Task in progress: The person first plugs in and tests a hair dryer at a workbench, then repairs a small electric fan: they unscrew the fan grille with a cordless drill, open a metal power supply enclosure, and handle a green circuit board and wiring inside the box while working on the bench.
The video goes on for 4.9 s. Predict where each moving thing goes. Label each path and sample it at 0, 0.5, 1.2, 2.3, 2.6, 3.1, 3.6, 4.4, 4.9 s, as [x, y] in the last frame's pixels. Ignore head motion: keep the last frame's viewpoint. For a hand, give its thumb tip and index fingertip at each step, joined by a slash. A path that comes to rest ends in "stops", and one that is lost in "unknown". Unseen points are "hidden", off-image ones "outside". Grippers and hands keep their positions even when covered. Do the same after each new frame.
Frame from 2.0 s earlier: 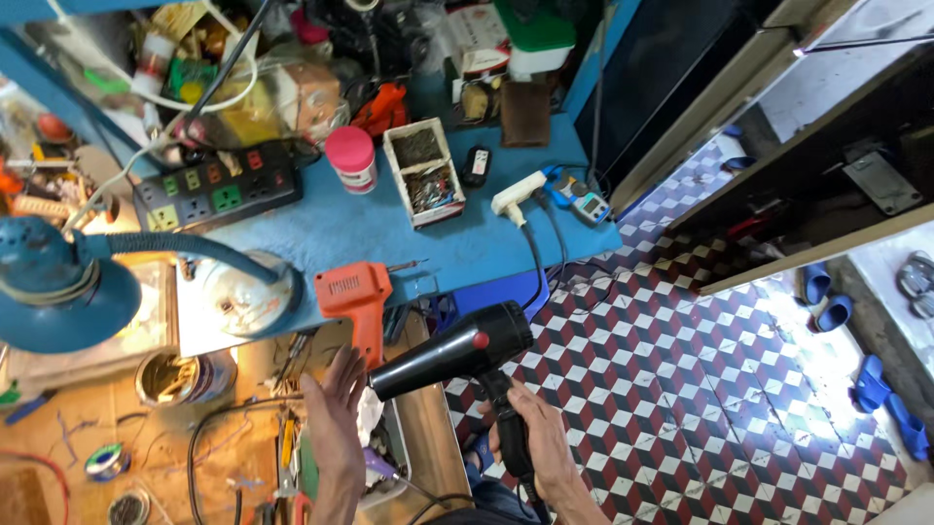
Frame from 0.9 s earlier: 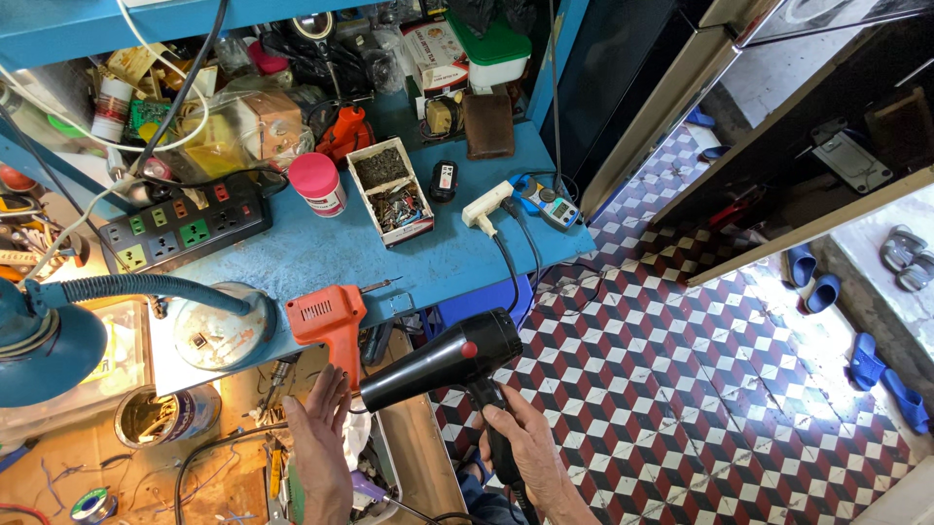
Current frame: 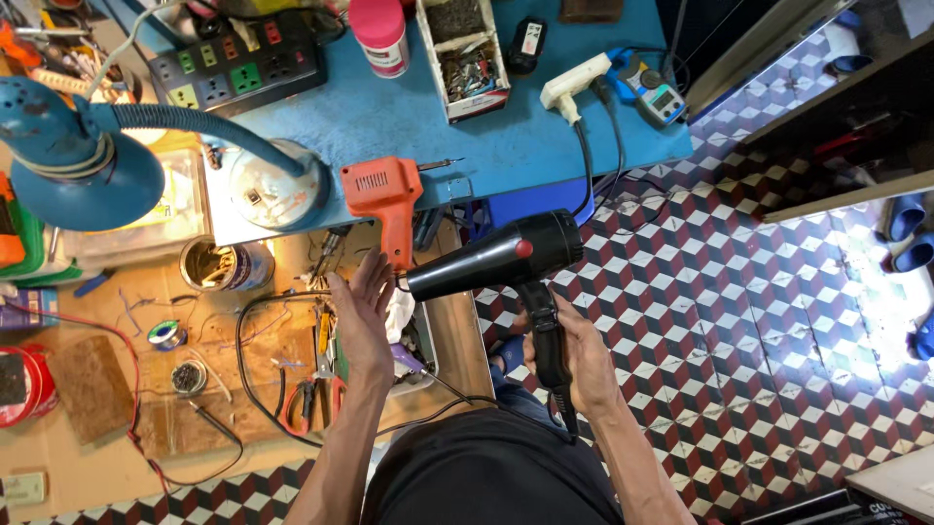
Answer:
black hair dryer with red dot and cord: [512, 261] [491, 245] [472, 252] [477, 271] [485, 269] [503, 263] [499, 254] stops
left hand: [325, 279]/[371, 251] [309, 266]/[359, 243] [298, 266]/[349, 245] [305, 285]/[355, 262] [316, 286]/[355, 262] [301, 281]/[346, 258] [291, 276]/[341, 258] [291, 272]/[333, 251] [183, 275]/[207, 251]
right hand: [563, 306]/[527, 288] [541, 300]/[513, 264] [497, 318]/[495, 276] [518, 328]/[504, 291] [528, 318]/[513, 298] [552, 315]/[524, 294] [545, 305]/[520, 284] [543, 296]/[518, 276] [538, 300]/[515, 279]

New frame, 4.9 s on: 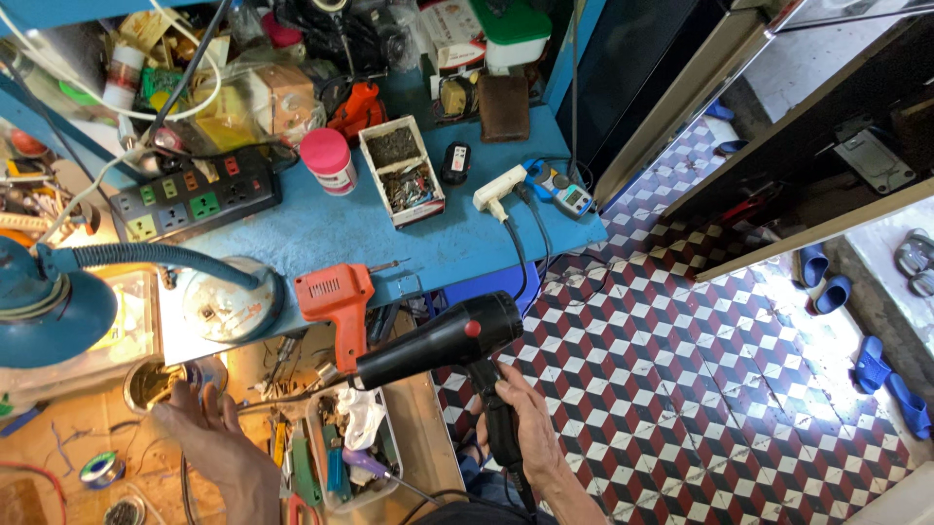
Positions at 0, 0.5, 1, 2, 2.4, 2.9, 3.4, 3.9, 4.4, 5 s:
black hair dryer with red dot and cord: [461, 340] [468, 331] [459, 337] [464, 320] [461, 326] [472, 324] [471, 324] [446, 339] [431, 371] [404, 375]
left hand: [156, 412]/[176, 382] [245, 430]/[271, 419] [229, 397]/[262, 372] [269, 421]/[298, 413] [196, 407]/[225, 391] [254, 413]/[265, 411] [314, 417]/[324, 413] [462, 439]/[471, 423] [432, 453]/[447, 445] [445, 399]/[455, 430]
right hand: [506, 382]/[482, 365] [511, 377]/[487, 359] [505, 386]/[474, 378] [516, 369]/[491, 338] [509, 375]/[485, 348] [503, 368]/[489, 359] [494, 371]/[488, 353] [471, 398]/[468, 379] [442, 443]/[451, 413] [473, 409]/[444, 411]

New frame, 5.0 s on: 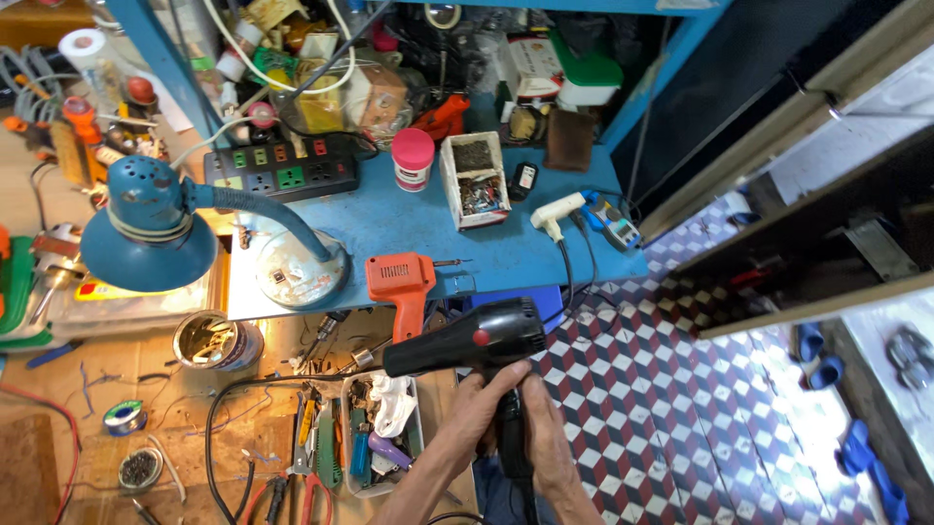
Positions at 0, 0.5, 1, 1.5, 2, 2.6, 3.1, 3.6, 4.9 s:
black hair dryer with red dot and cord: [477, 343] [507, 235] [477, 227] [473, 223] [264, 326] hidden hidden hidden hidden
left hand: [515, 368]/[514, 399] [543, 253]/[530, 261] [513, 238]/[502, 251] [511, 242]/[496, 235] [352, 302]/[347, 298] unknown
right hand: [536, 382]/[502, 383] [546, 248]/[558, 220] [533, 242]/[535, 203] [529, 240]/[529, 214] [487, 280]/[469, 273] [281, 357]/[279, 316] unknown

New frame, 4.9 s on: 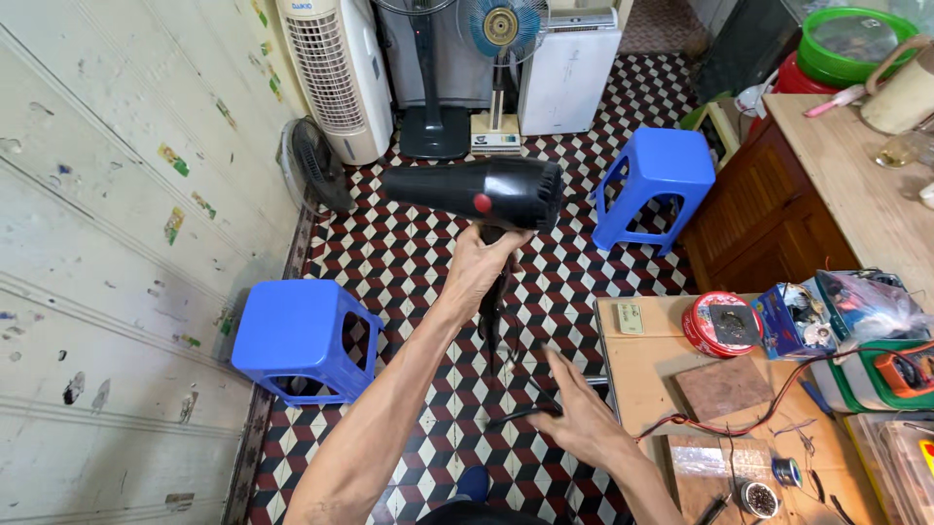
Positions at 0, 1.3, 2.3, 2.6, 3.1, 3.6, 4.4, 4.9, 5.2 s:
black hair dryer with red dot and cord: [485, 195] [436, 265] [427, 201] [426, 222] [380, 221] [488, 89] [620, 117] [753, 76] [852, 88]
left hand: [525, 234]/[516, 237] [439, 305]/[431, 322] [441, 214]/[483, 224] [446, 246]/[452, 266] [402, 251]/[419, 260] [485, 110]/[507, 133] [607, 127]/[615, 148] [762, 79]/[762, 109] [850, 88]/[840, 121]
right hand: [528, 416]/[551, 346] [527, 251]/[535, 227] [495, 358]/[504, 354] [557, 269]/[564, 263] [503, 252]/[521, 258] [527, 226]/[527, 246] [674, 133]/[676, 139] [666, 147]/[653, 161] [759, 211]/[774, 214]

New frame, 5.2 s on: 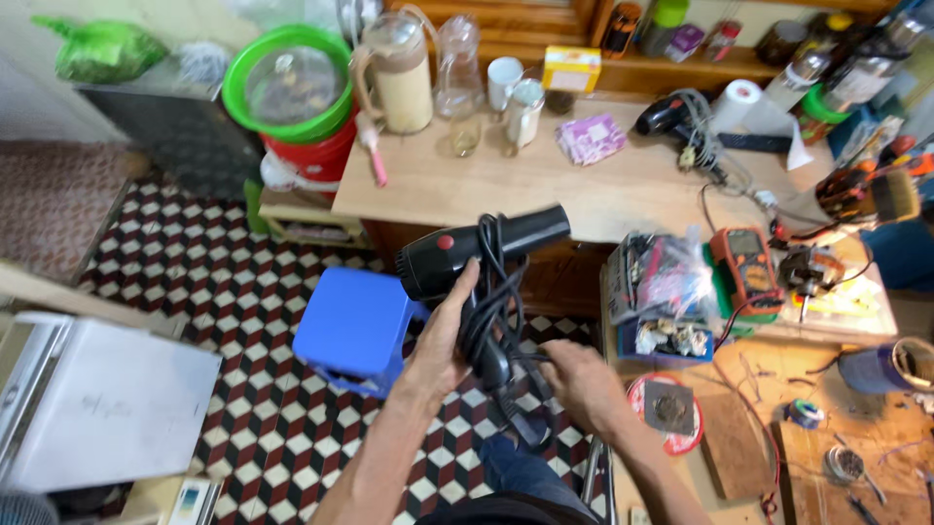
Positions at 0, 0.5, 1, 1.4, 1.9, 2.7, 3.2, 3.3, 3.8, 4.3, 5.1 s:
black hair dryer with red dot and cord: [464, 252] [572, 211] [614, 161] [650, 169] [660, 188] [667, 187] [668, 185] [668, 186] [671, 199] [649, 196] [646, 179]
left hand: [472, 262]/[502, 282] [575, 225]/[602, 250] [622, 169]/[624, 194] [656, 176]/[647, 208] [656, 212]/[658, 221] [646, 218]/[646, 231] [650, 204]/[660, 214] [651, 207]/[659, 216] [649, 228]/[649, 233] [640, 221]/[644, 233] [662, 189]/[660, 211]
right hand: [542, 367]/[544, 348] [652, 243]/[664, 218] [697, 244]/[668, 249] [705, 223]/[713, 224] [669, 207]/[687, 205] [676, 199]/[668, 199] [676, 200]/[664, 206] [677, 202]/[671, 204] [663, 213]/[671, 207] [667, 217]/[666, 208] [650, 251]/[681, 232]

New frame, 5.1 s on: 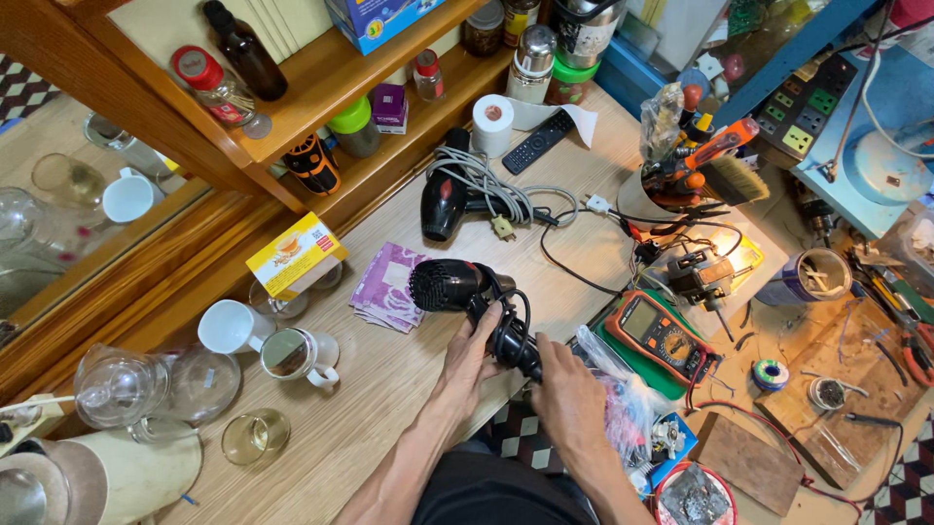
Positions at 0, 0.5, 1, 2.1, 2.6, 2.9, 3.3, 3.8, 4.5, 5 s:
black hair dryer with red dot and cord: [461, 289] [450, 296] [463, 297] [474, 306] [474, 306] [474, 306] [474, 306] [474, 306] hidden hidden
left hand: [493, 312]/[505, 314] [466, 334]/[457, 324] [478, 282]/[483, 287] [657, 438]/[680, 450] outside outside outside outside outside outside
right hand: [537, 383]/[545, 331] [540, 333]/[528, 317] [561, 274]/[596, 235] outside/[802, 507] outside outside outside outside outside outside

